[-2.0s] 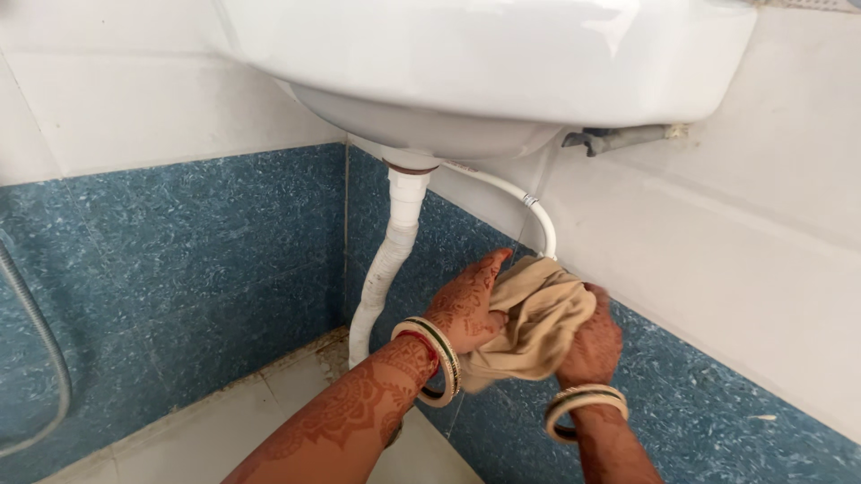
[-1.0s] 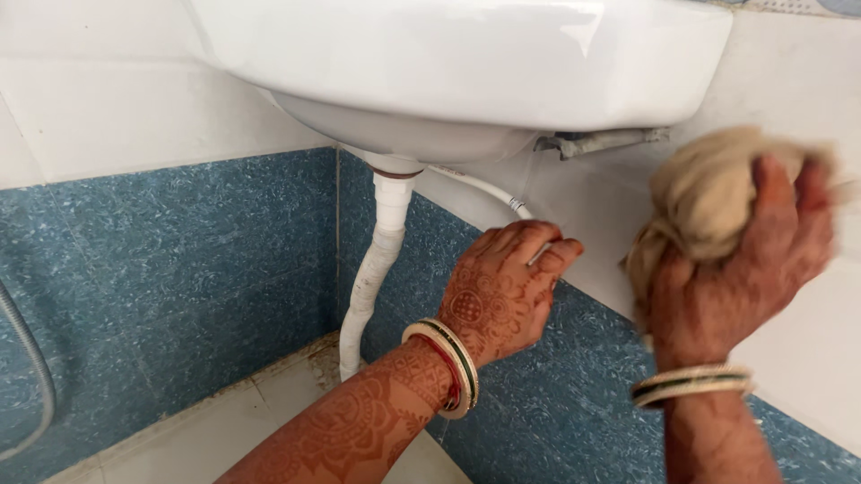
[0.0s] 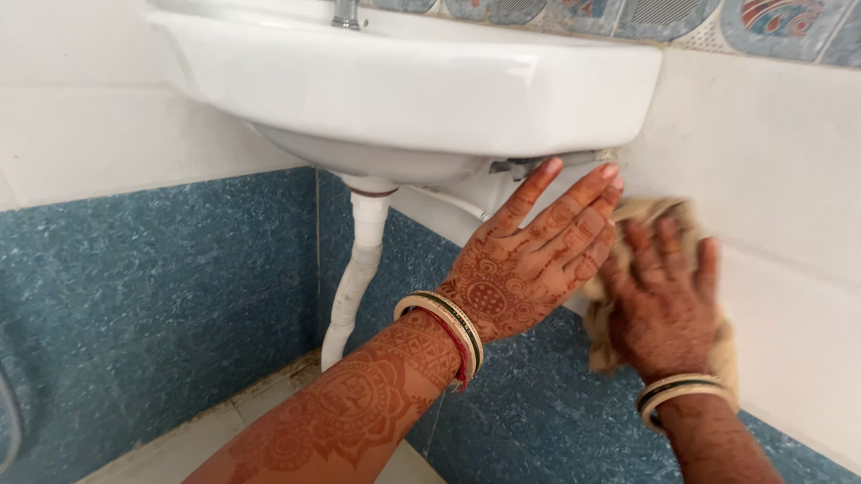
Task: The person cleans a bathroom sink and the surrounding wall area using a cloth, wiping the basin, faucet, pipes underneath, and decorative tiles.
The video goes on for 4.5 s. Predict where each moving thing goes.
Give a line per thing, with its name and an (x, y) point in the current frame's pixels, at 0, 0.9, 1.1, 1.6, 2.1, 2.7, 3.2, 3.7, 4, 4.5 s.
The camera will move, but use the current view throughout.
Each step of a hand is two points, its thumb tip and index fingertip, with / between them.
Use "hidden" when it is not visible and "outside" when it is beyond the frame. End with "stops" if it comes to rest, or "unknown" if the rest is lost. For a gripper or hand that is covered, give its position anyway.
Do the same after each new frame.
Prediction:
beige cleaning cloth: (659, 276) (633, 307) (648, 294) (623, 271) (652, 233) (648, 244) (643, 269) (670, 241) (614, 305) (510, 319)
left hand: (584, 249)/(619, 215) (540, 218)/(525, 206) (525, 214)/(508, 221) (541, 232)/(547, 188) (538, 229)/(539, 190) (542, 224)/(544, 182) (544, 224)/(537, 187) (544, 226)/(540, 198) (535, 234)/(531, 210) (469, 315)/(471, 278)
right hand: (611, 305)/(603, 257) (583, 326)/(558, 273) (584, 323)/(578, 253) (560, 282)/(562, 233) (594, 254)/(609, 193) (601, 263)/(599, 207) (582, 315)/(595, 232) (610, 271)/(622, 206) (564, 369)/(544, 271) (525, 288)/(526, 268)

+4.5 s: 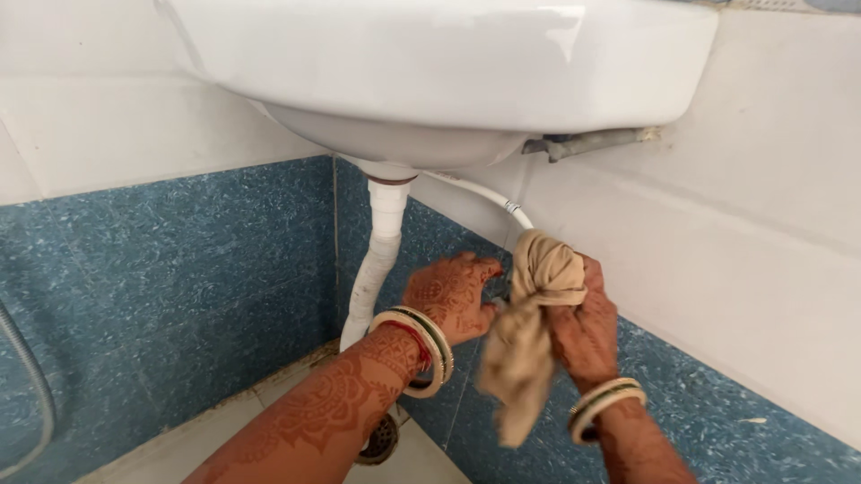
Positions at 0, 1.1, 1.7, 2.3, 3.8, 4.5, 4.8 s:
beige cleaning cloth: (531, 316) (351, 230) (348, 200) (267, 161) (181, 91) (341, 177) (411, 188)
left hand: (488, 311)/(490, 273) (337, 219)/(354, 197) (282, 152)/(359, 136) (186, 86)/(226, 92) (89, 1)/outside (202, 96)/(308, 89) (294, 95)/(408, 99)
right hand: (547, 284)/(549, 263) (600, 87)/(631, 15) (603, 57)/(613, 24) (597, 50)/(609, 4) (596, 38)/(607, 21) (586, 34)/(595, 9) (597, 66)/(607, 11)

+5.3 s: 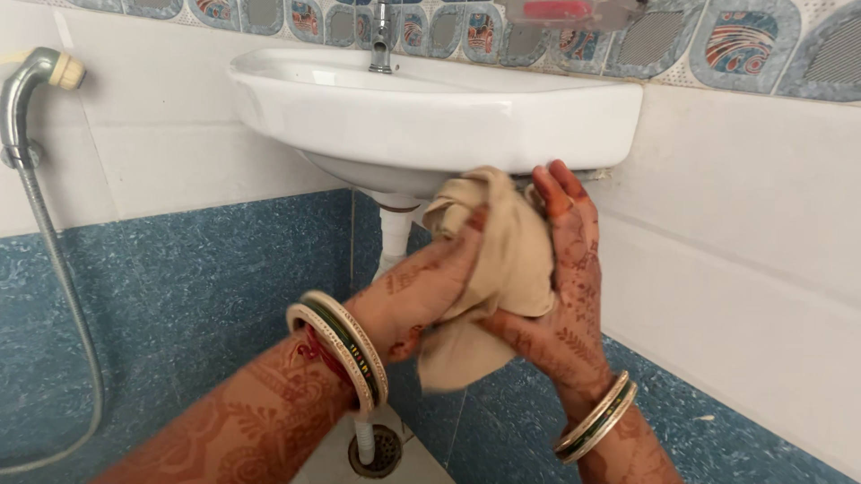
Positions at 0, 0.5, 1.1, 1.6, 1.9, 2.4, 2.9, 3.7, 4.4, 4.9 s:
beige cleaning cloth: (491, 262) (564, 228) (622, 185) (525, 205) (568, 214) (521, 208) (589, 223) (519, 216) (577, 199) (526, 211)
left hand: (477, 211)/(508, 243) (533, 272)/(493, 254) (470, 154)/(449, 69) (464, 138)/(438, 90) (466, 141)/(437, 93) (468, 142)/(439, 90) (476, 133)/(442, 94) (455, 134)/(441, 86) (463, 130)/(440, 98) (466, 133)/(452, 88)
right hand: (460, 313)/(542, 177) (592, 233)/(631, 207) (672, 134)/(655, 139) (554, 172)/(585, 163) (581, 141)/(624, 129) (530, 148)/(596, 130) (616, 89)/(639, 74) (528, 135)/(532, 109) (633, 151)/(663, 147) (535, 209)/(577, 220)

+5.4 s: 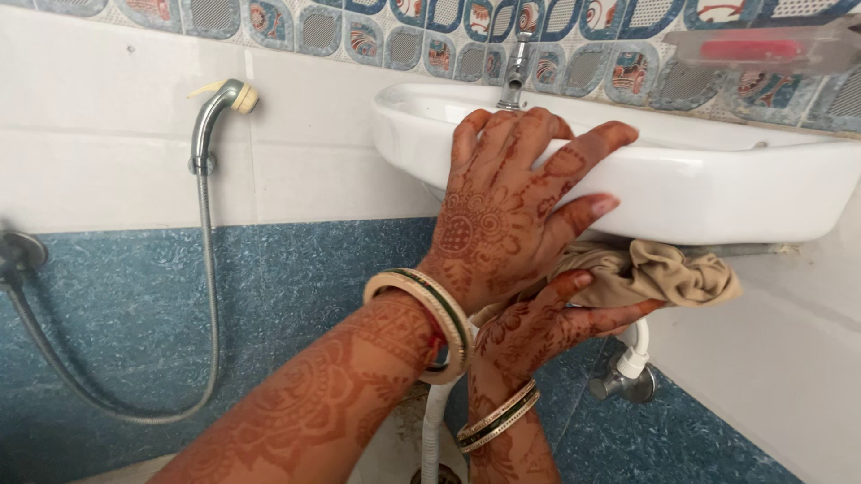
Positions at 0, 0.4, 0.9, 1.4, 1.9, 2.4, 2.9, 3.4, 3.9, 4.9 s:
beige cleaning cloth: (639, 273) (483, 261) (359, 210) (446, 157) (357, 134) (424, 174) (364, 142) (357, 145) (392, 200) (334, 140)
left hand: (613, 199)/(616, 132) (452, 239)/(414, 168) (351, 207)/(366, 185) (496, 196)/(452, 116) (377, 94)/(392, 106) (455, 146)/(449, 152) (380, 82)/(398, 87) (349, 91)/(376, 86) (349, 146)/(404, 145) (336, 81)/(361, 78)
right hand: (573, 274)/(621, 272) (460, 276)/(511, 253) (369, 295)/(415, 212) (613, 185)/(617, 157) (612, 178)/(613, 154) (636, 169)/(633, 141) (633, 161)/(632, 135) (618, 165)/(610, 148) (597, 162)/(595, 141) (592, 161)/(592, 133)

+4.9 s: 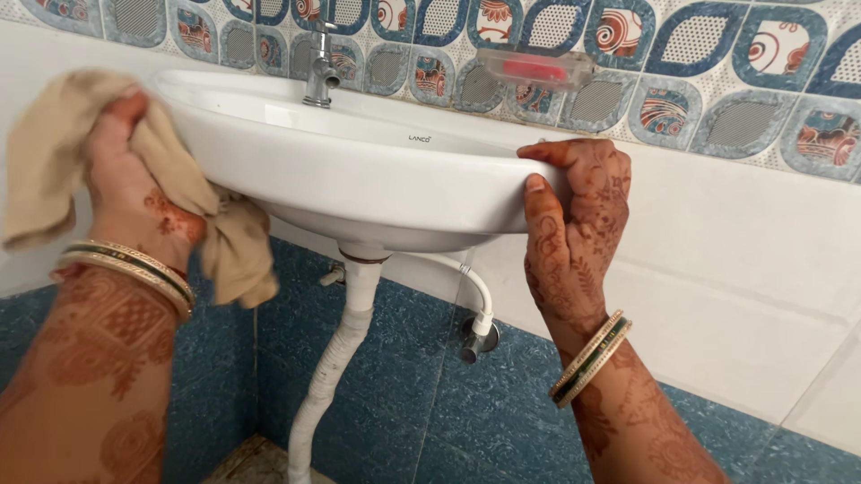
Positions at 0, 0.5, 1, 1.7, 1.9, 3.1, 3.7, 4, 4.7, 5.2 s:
beige cleaning cloth: (141, 175) (292, 258) (326, 293) (288, 333) (264, 342) (512, 352) (738, 275) (598, 235) (596, 195) (584, 209)
left hand: (135, 91)/(168, 86) (202, 206)/(258, 181) (312, 234)/(350, 222) (303, 271)/(325, 288) (294, 277)/(306, 303) (480, 416)/(461, 279) (572, 253)/(571, 160) (498, 174)/(441, 137) (500, 175)/(433, 154) (513, 195)/(434, 158)
right hand: (534, 185)/(525, 162) (520, 182)/(514, 160) (520, 180)/(513, 157) (498, 203)/(510, 151) (488, 259)/(510, 219) (509, 355)/(592, 269) (662, 274)/(860, 203) (618, 171)/(647, 107) (601, 126)/(600, 136) (597, 141)/(618, 109)

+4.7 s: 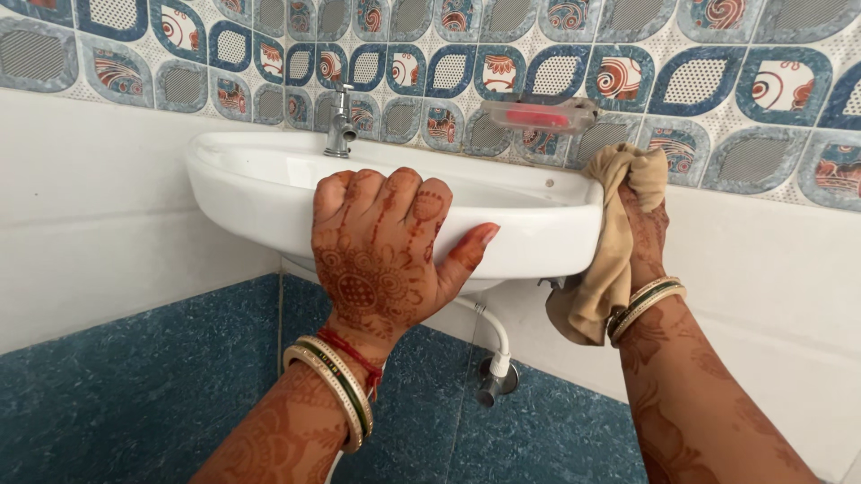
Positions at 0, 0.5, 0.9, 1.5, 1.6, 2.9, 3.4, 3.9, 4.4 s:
beige cleaning cloth: (612, 235) (579, 253) (514, 234) (624, 240) (634, 235) (517, 255) (563, 292) (522, 340) (475, 396)
left hand: (494, 224)/(435, 206) (501, 243)/(436, 209) (489, 269)/(434, 217) (512, 263)/(446, 214) (515, 264)/(448, 213) (483, 313)/(436, 206) (475, 301)/(487, 225) (451, 288)/(481, 253) (412, 377)/(456, 359)
right hand: (613, 170)/(613, 179) (584, 193)/(610, 161) (456, 266)/(485, 187) (566, 250)/(633, 203) (607, 242)/(634, 207) (468, 265)/(525, 215) (529, 281)/(588, 262) (499, 333)/(530, 291) (488, 409)/(469, 368)

